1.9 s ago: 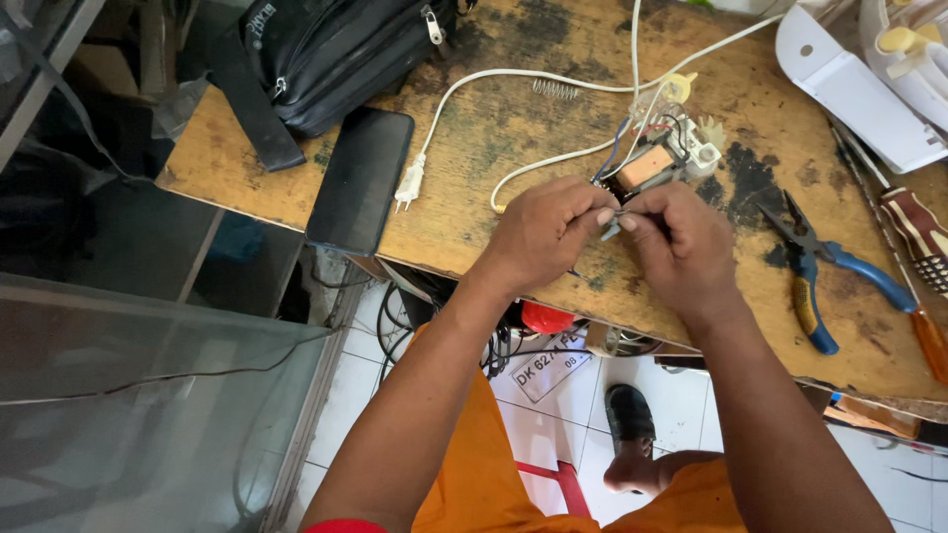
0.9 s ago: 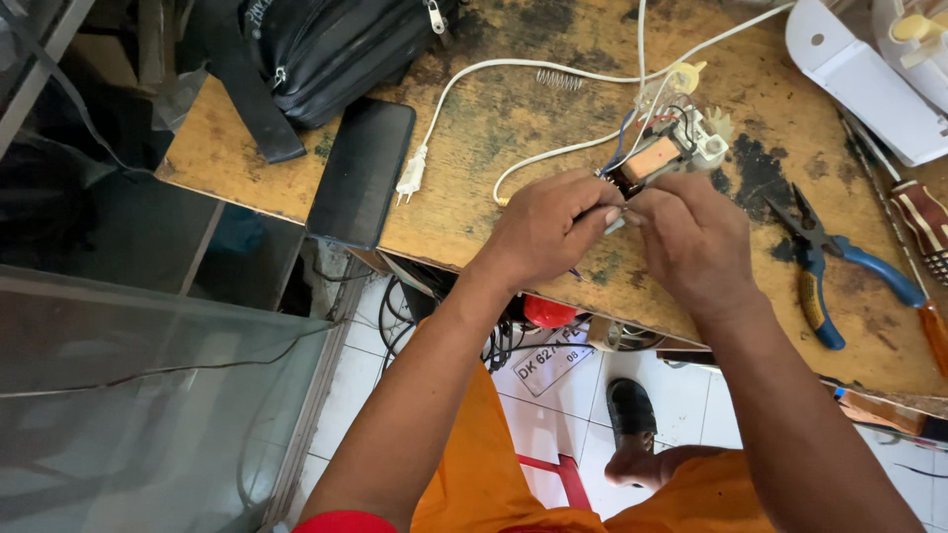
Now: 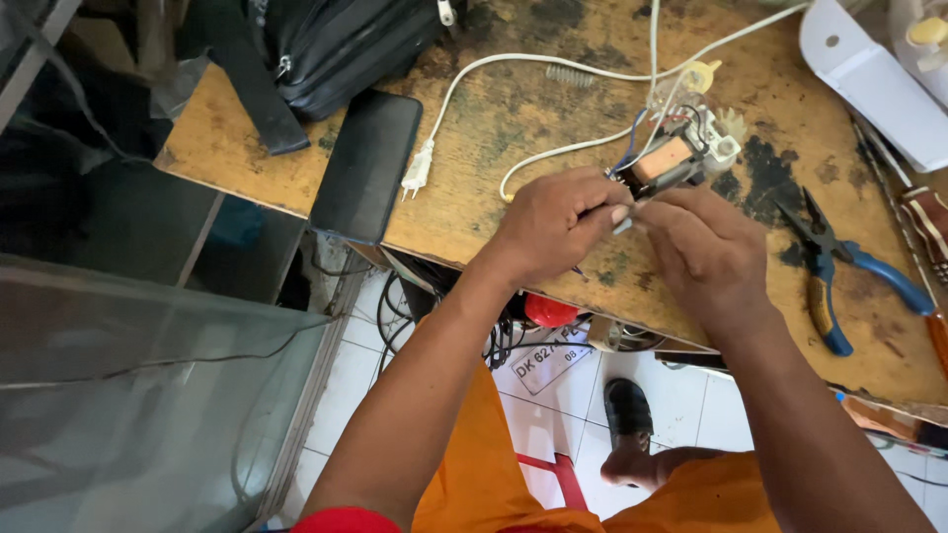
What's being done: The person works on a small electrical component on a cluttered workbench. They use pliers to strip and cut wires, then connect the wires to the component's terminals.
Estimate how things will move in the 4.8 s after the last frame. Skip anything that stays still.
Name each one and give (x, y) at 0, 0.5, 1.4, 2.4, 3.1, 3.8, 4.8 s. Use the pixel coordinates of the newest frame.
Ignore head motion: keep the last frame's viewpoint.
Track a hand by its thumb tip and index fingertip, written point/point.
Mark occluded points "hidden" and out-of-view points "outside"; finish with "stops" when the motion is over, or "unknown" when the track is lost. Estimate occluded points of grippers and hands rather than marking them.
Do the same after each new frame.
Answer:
blue-handled needle-nose pliers: (825, 247) (825, 247) (825, 247) (825, 247) (825, 247) (823, 246) (814, 266)
right hand: (644, 213)/(633, 201) (645, 211)/(647, 213) (639, 203)/(636, 205) (649, 206)/(643, 216) (633, 216)/(638, 206) (789, 308)/(837, 244) (806, 313)/(814, 282)

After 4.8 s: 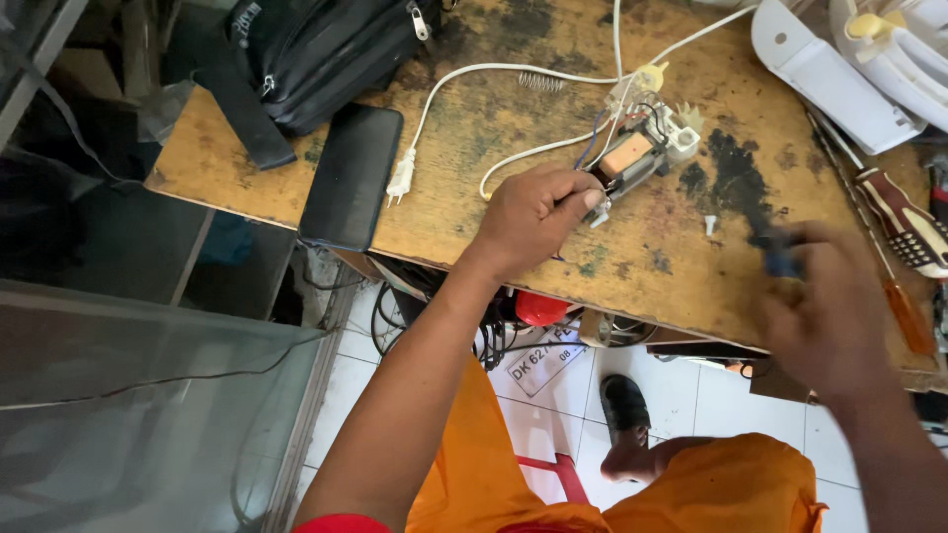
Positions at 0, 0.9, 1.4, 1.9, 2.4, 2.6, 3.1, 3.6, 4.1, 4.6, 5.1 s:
blue-handled needle-nose pliers: (776, 249) (662, 235) (658, 235) (659, 240) (659, 239) (661, 239) (661, 239) (652, 247) (646, 250) (650, 242) (659, 243)
left hand: (594, 194)/(595, 205) (593, 194)/(597, 202) (593, 196)/(596, 201) (593, 203)/(598, 208) (587, 207)/(593, 211) (592, 204)/(599, 208) (595, 204)/(603, 206) (587, 209)/(584, 217) (583, 210)/(580, 214) (584, 207)/(591, 210) (594, 202)/(598, 209)
right hand: (774, 295)/(778, 264) (677, 279)/(692, 260) (675, 276)/(690, 259) (676, 283)/(690, 260) (673, 279)/(690, 260) (678, 286)/(687, 254) (676, 294)/(693, 268) (671, 298)/(682, 270) (665, 298)/(679, 285) (665, 290)/(680, 264) (682, 287)/(700, 281)

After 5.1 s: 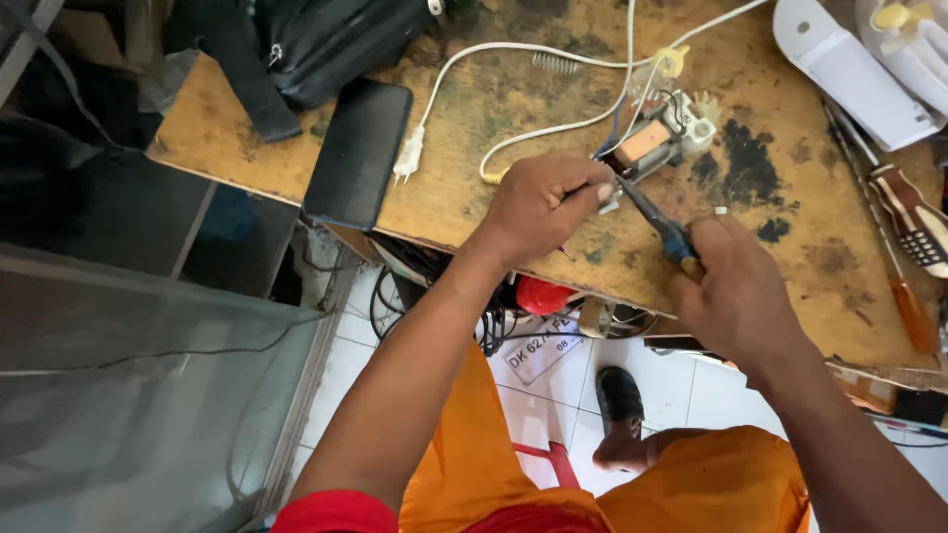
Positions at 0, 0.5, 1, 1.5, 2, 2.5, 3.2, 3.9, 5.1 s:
blue-handled needle-nose pliers: (668, 232) (666, 230) (665, 232) (669, 231) (696, 222) (813, 213) (795, 302) (777, 224) (768, 250)
small electric motor assembly with wires: (652, 144) (647, 145) (649, 148) (650, 144) (645, 145) (641, 149) (612, 224) (612, 180) (638, 177)
white power cord with plug: (557, 129) (557, 131) (557, 132) (559, 131) (557, 129) (560, 129) (548, 191) (533, 166) (545, 153)
left hand: (604, 188)/(608, 196) (605, 183)/(606, 191) (605, 188)/(606, 193) (603, 186)/(602, 197) (598, 177)/(601, 185) (557, 169)/(573, 142) (508, 243)/(523, 238) (563, 225)/(568, 198) (595, 210)/(602, 212)
right hand: (687, 278)/(706, 273) (680, 280)/(692, 250) (678, 279)/(691, 255) (682, 282)/(689, 248) (683, 268)/(702, 255) (786, 246)/(837, 251) (765, 332)/(810, 341) (760, 241)/(812, 251) (631, 215)/(633, 212)

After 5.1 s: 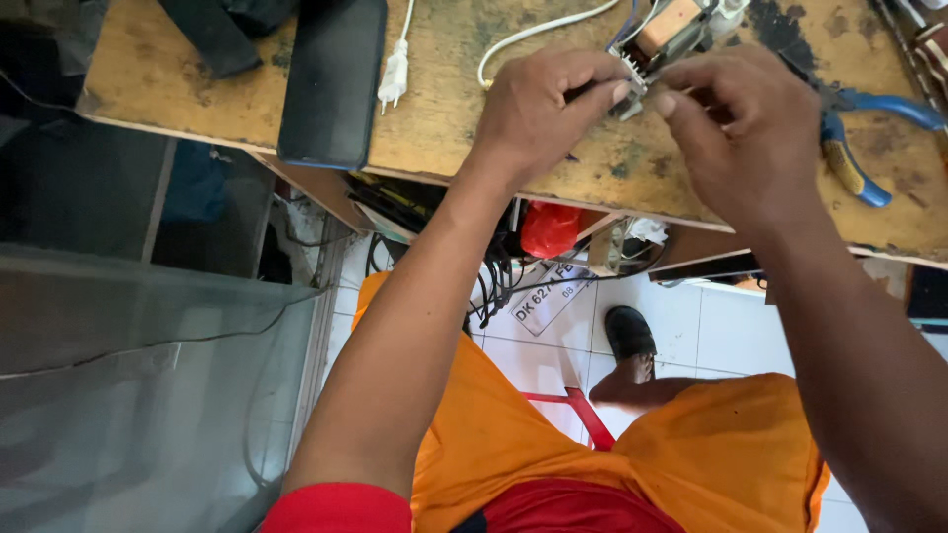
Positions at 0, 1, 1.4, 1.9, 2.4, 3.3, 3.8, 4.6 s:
blue-handled needle-nose pliers: (829, 102) (829, 103) (829, 106) (868, 91) (720, 109) (695, 120) (689, 125) (691, 132)
left hand: (621, 87)/(627, 91) (622, 79)/(627, 78) (618, 82)/(626, 74) (619, 78)/(628, 66) (615, 66)/(617, 87) (617, 75)/(627, 70) (614, 72)/(612, 91) (602, 80)/(603, 95)
right hand: (659, 92)/(661, 89) (826, 181)/(866, 153) (842, 157)/(878, 140) (878, 148)/(898, 138) (742, 182)/(764, 141) (717, 178)/(745, 161) (710, 190)/(736, 166) (711, 186)/(734, 189)

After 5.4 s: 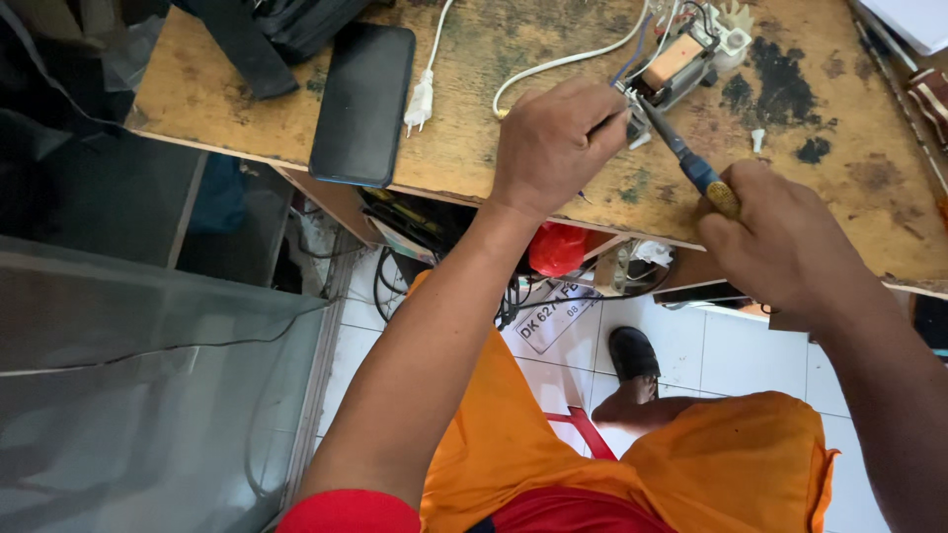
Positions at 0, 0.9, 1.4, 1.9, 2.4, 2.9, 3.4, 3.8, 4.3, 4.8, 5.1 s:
blue-handled needle-nose pliers: (692, 163) (679, 168) (679, 168) (681, 169) (695, 165) (757, 147) (859, 124) (851, 118) (820, 108) stops
small white wire connector cap: (757, 139) (757, 139) (757, 139) (757, 139) (757, 139) (757, 139) (757, 139) (757, 139) (755, 131) (684, 127) (662, 128)
left hand: (617, 112)/(614, 126) (620, 117)/(607, 129) (619, 116)/(608, 128) (615, 116)/(599, 135) (616, 114)/(621, 118) (617, 115)/(615, 126) (628, 114)/(631, 106) (628, 114)/(630, 104) (624, 114)/(631, 104) (633, 124)/(632, 120) (637, 124)/(625, 128)
right hand: (712, 217)/(734, 222) (713, 219)/(734, 219) (710, 221)/(730, 221) (706, 222)/(723, 223) (716, 219)/(736, 215) (741, 208)/(755, 210) (807, 156)/(883, 162) (810, 155)/(868, 159) (758, 129)/(763, 137) (692, 137)/(696, 125) (676, 133)/(677, 130)

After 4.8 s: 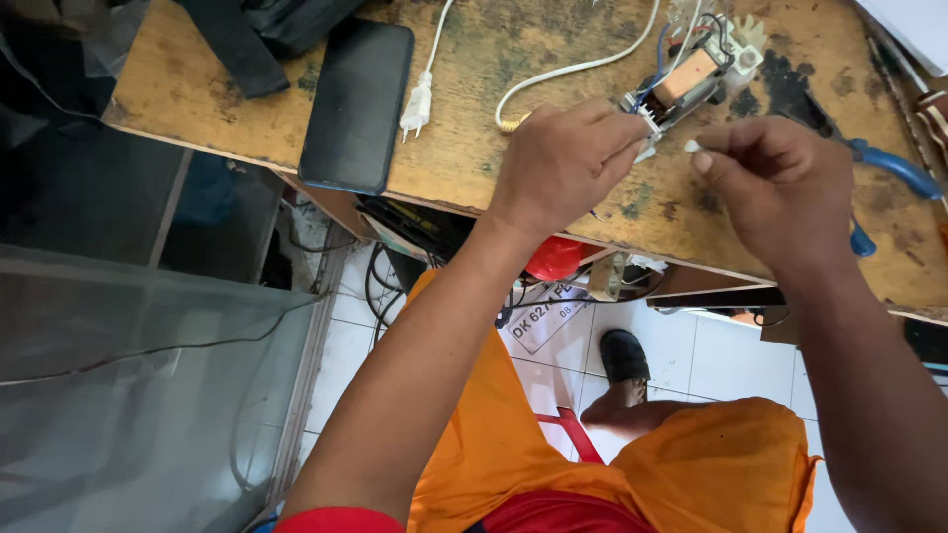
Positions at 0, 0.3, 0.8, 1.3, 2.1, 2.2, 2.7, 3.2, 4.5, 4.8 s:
small white wire connector cap: (692, 147) (669, 146) (663, 142) (654, 140) (652, 132) (654, 133) (646, 137) (654, 131) stops
left hand: (639, 141)/(638, 136) (643, 141)/(631, 143) (644, 141)/(629, 149) (637, 140)/(622, 153) (628, 142)/(652, 108) (633, 140)/(652, 119) (633, 133)/(653, 130) (631, 136)/(654, 113) (642, 128)/(641, 124) (641, 124)/(634, 126)
right hand: (699, 155)/(704, 143) (682, 149)/(684, 148) (676, 144)/(674, 138) (666, 141)/(666, 137) (666, 140)/(661, 135) (666, 136)/(662, 133) (659, 143)/(652, 136) (660, 137)/(661, 124) (672, 127)/(672, 125) (668, 128)/(667, 129)

